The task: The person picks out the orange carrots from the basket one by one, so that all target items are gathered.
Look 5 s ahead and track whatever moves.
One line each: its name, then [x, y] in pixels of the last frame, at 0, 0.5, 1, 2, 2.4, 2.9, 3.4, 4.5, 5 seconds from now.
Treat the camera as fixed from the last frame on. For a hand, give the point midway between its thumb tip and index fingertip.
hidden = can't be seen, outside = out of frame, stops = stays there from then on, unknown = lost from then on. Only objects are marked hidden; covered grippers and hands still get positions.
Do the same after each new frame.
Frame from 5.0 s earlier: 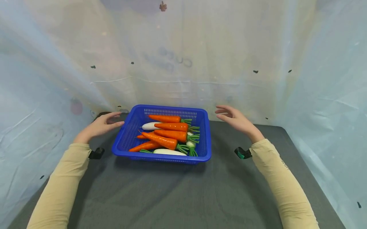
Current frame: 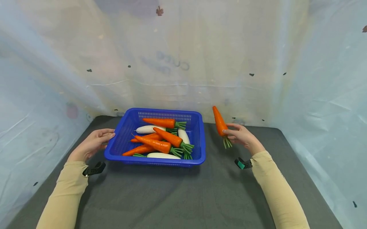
orange carrot with green top: [220, 123] [222, 138] [219, 140] stops
right hand: [223, 128] [224, 141] [221, 142] [220, 140] [225, 130] [209, 110] [186, 114] [170, 132] [169, 137]

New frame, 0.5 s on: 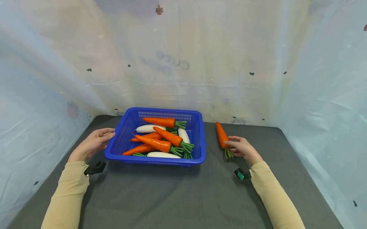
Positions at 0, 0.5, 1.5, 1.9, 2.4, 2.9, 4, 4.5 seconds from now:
right hand: [224, 140] [221, 141] [220, 140] [225, 130] [209, 109] [186, 113] [170, 131] [169, 137]

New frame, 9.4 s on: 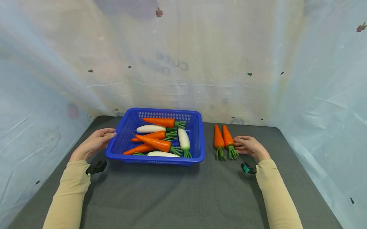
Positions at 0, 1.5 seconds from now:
right hand: [234, 139] [191, 116]

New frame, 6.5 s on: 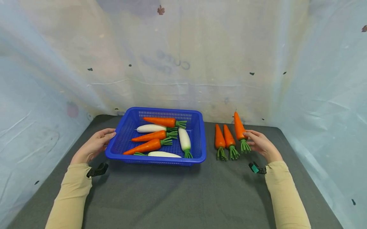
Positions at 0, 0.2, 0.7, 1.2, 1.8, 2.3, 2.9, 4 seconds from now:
orange carrot with green top: [240, 129] [241, 131] [239, 137] [238, 138] [238, 138] [238, 138] [235, 134] [235, 134]
right hand: [242, 131] [244, 134] [242, 139] [241, 140] [240, 140] [241, 141] [245, 138] [203, 102]

